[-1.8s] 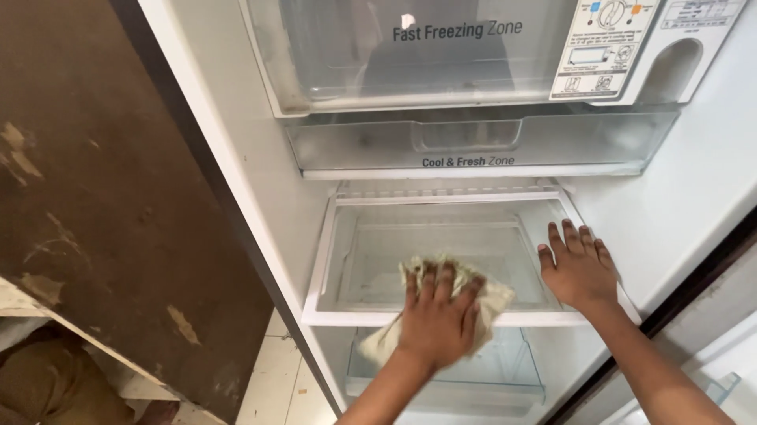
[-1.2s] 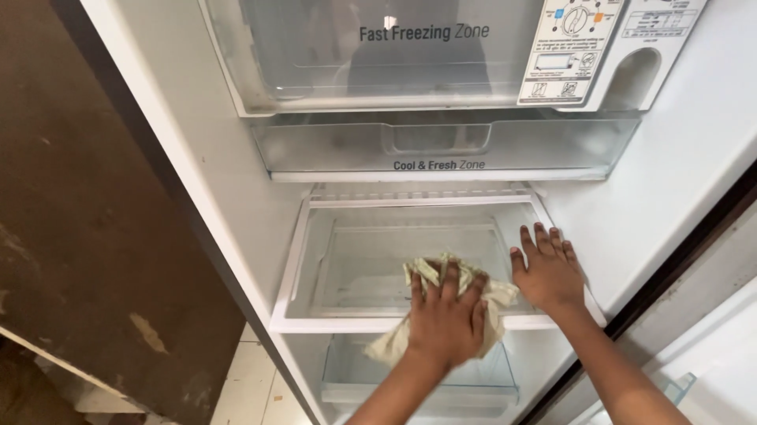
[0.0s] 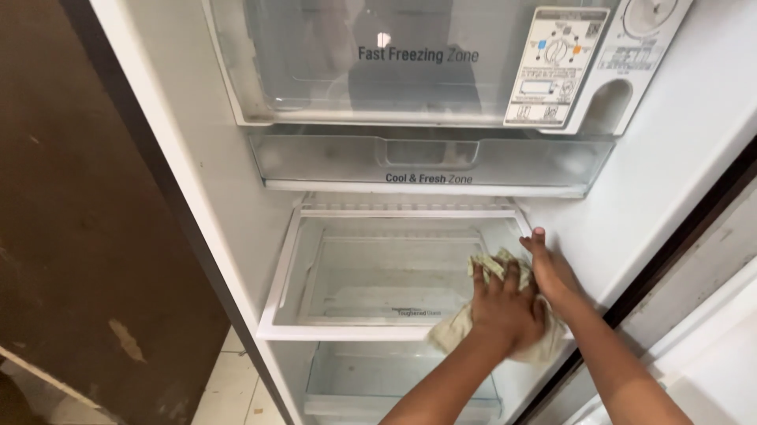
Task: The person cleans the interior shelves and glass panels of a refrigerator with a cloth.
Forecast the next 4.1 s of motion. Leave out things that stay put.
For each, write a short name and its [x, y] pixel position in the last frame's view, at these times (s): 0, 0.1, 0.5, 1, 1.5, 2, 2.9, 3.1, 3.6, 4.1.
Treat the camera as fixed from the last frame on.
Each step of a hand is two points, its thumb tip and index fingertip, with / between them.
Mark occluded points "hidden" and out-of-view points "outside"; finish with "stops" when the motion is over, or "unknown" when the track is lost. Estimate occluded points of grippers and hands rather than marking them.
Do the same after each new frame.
pale green cleaning cloth: [499, 307] [499, 284] [496, 313] [435, 324] [420, 291] [402, 263] [317, 313] [323, 265] [313, 314] [323, 281]
left hand: [540, 304]/[531, 273] [535, 275]/[527, 247] [545, 324]/[543, 299] [472, 317]/[468, 287] [451, 279]/[444, 254] [428, 253]/[419, 230] [339, 304]/[327, 276] [348, 250]/[340, 228] [333, 305]/[324, 276] [351, 263]/[340, 240]
right hand: [539, 228]/[522, 240] [548, 229]/[528, 240] [555, 230]/[535, 238] [517, 258]/[529, 241] [506, 270]/[511, 250] [498, 276]/[518, 248] [488, 277]/[509, 248] stops

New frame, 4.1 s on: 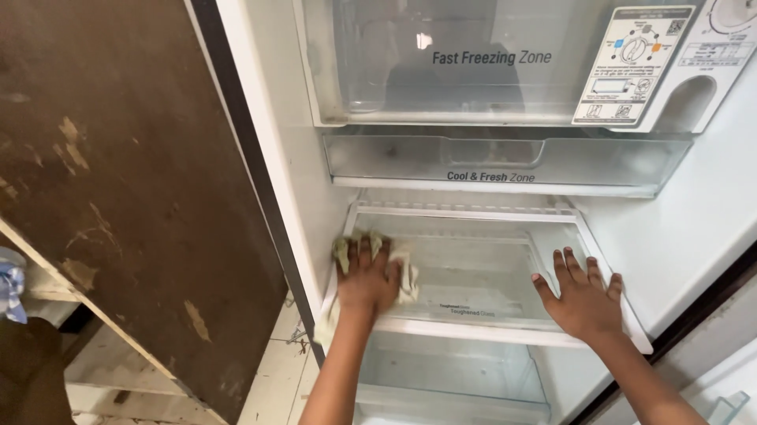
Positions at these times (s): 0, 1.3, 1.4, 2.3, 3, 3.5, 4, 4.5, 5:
pale green cleaning cloth: [369, 279] [398, 314] [406, 301] [447, 269] [488, 301] [482, 302] [513, 289] [553, 313] [565, 330]
left hand: [396, 262]/[385, 238] [427, 301]/[416, 270] [433, 293]/[422, 263] [476, 259]/[463, 235] [520, 293]/[509, 262] [486, 279]/[490, 265] [439, 266]/[430, 250] stops
right hand: [536, 280]/[559, 253] [532, 282]/[556, 253] [534, 282]/[558, 252] [534, 282]/[560, 252] [539, 285]/[557, 254] [494, 286]/[492, 253] [490, 293]/[514, 259] [533, 310]/[547, 274] [545, 330]/[563, 296]

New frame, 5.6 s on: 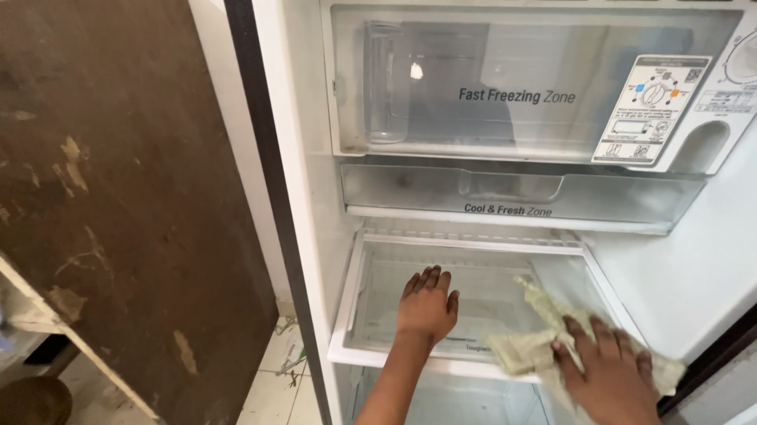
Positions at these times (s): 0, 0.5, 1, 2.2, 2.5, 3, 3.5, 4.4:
pale green cleaning cloth: [582, 354] [568, 324] [565, 302] [574, 326] [576, 318] [583, 348] [589, 366] [567, 320]
left hand: [454, 292]/[446, 276] [453, 290]/[439, 265] stops
right hand: [556, 343]/[570, 312] [545, 322]/[558, 293] [550, 302]/[563, 276] [557, 322]/[570, 294] [561, 309]/[574, 284] [568, 341]/[582, 311] [573, 364]/[590, 331] [550, 307]/[562, 282]

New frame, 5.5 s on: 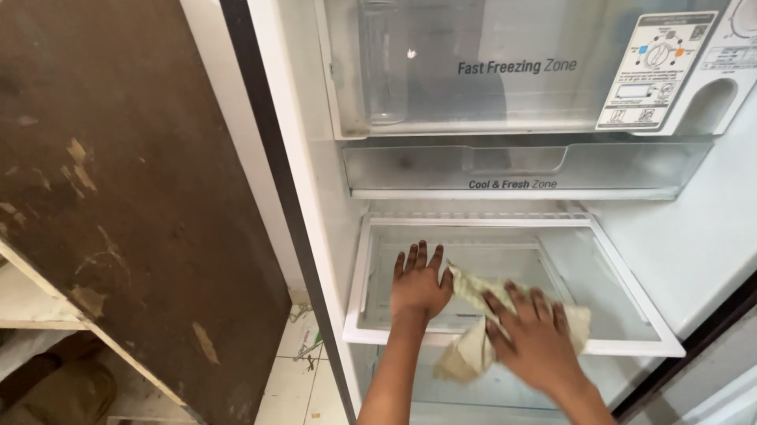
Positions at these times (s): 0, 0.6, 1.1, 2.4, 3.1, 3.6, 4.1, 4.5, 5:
pale green cleaning cloth: [509, 323] [491, 327] [446, 300] [394, 311] [401, 294] [453, 303] [491, 303] [499, 261] [517, 275]
left hand: [451, 275]/[437, 247] [429, 268]/[405, 243] [399, 278]/[395, 249] [409, 309]/[392, 279] [436, 293]/[427, 267] [506, 315]/[485, 280] [536, 320]/[536, 293] [541, 273]/[536, 248] [562, 293]/[561, 268]
right hand: [493, 330]/[493, 294] [475, 343]/[467, 309] [437, 310]/[431, 278] [572, 273]/[594, 247] [574, 277]/[591, 252] [571, 275]/[590, 249] [571, 272]/[590, 247] [567, 271]/[584, 247] [577, 270]/[582, 249]

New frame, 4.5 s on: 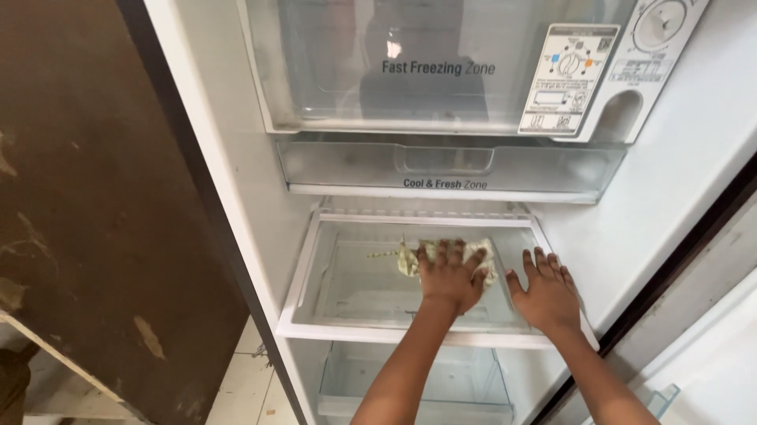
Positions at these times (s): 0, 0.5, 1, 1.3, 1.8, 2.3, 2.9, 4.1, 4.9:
pale green cleaning cloth: [446, 261] [461, 274] [486, 315] [480, 271] [487, 271] [498, 277] [493, 276] [403, 280] [370, 277]
left hand: [483, 272]/[482, 249] [500, 292]/[503, 269] [528, 345]/[535, 315] [520, 287]/[517, 262] [527, 289]/[525, 264] [537, 301]/[536, 273] [533, 303]/[529, 274] [442, 295]/[441, 270] [408, 289]/[402, 264]
right hand: [510, 272]/[528, 250] [521, 271]/[528, 251] [533, 264]/[535, 255] [531, 258]/[543, 250] [530, 250]/[529, 257] [550, 240]/[526, 252] [554, 246]/[538, 243] [510, 273]/[526, 254] [492, 280]/[523, 255]

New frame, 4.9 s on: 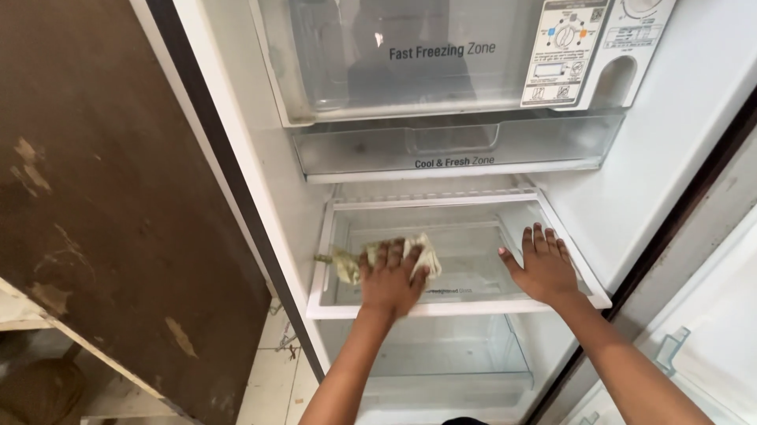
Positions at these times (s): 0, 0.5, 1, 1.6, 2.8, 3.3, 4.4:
pale green cleaning cloth: [386, 261] [373, 253] [360, 245] [345, 247] [351, 246] [353, 256] [352, 260]
left hand: [423, 268]/[415, 246] [411, 254]/[401, 233] [394, 245]/[386, 224] [373, 251]/[364, 230] [379, 252]/[373, 228] [382, 262]/[374, 238] [389, 267]/[381, 241]
right hand: [502, 254]/[529, 229] [500, 252]/[529, 227] [502, 252]/[530, 227] [501, 250]/[529, 224] [495, 223]/[523, 199] [499, 239]/[526, 214] [488, 246]/[516, 221]

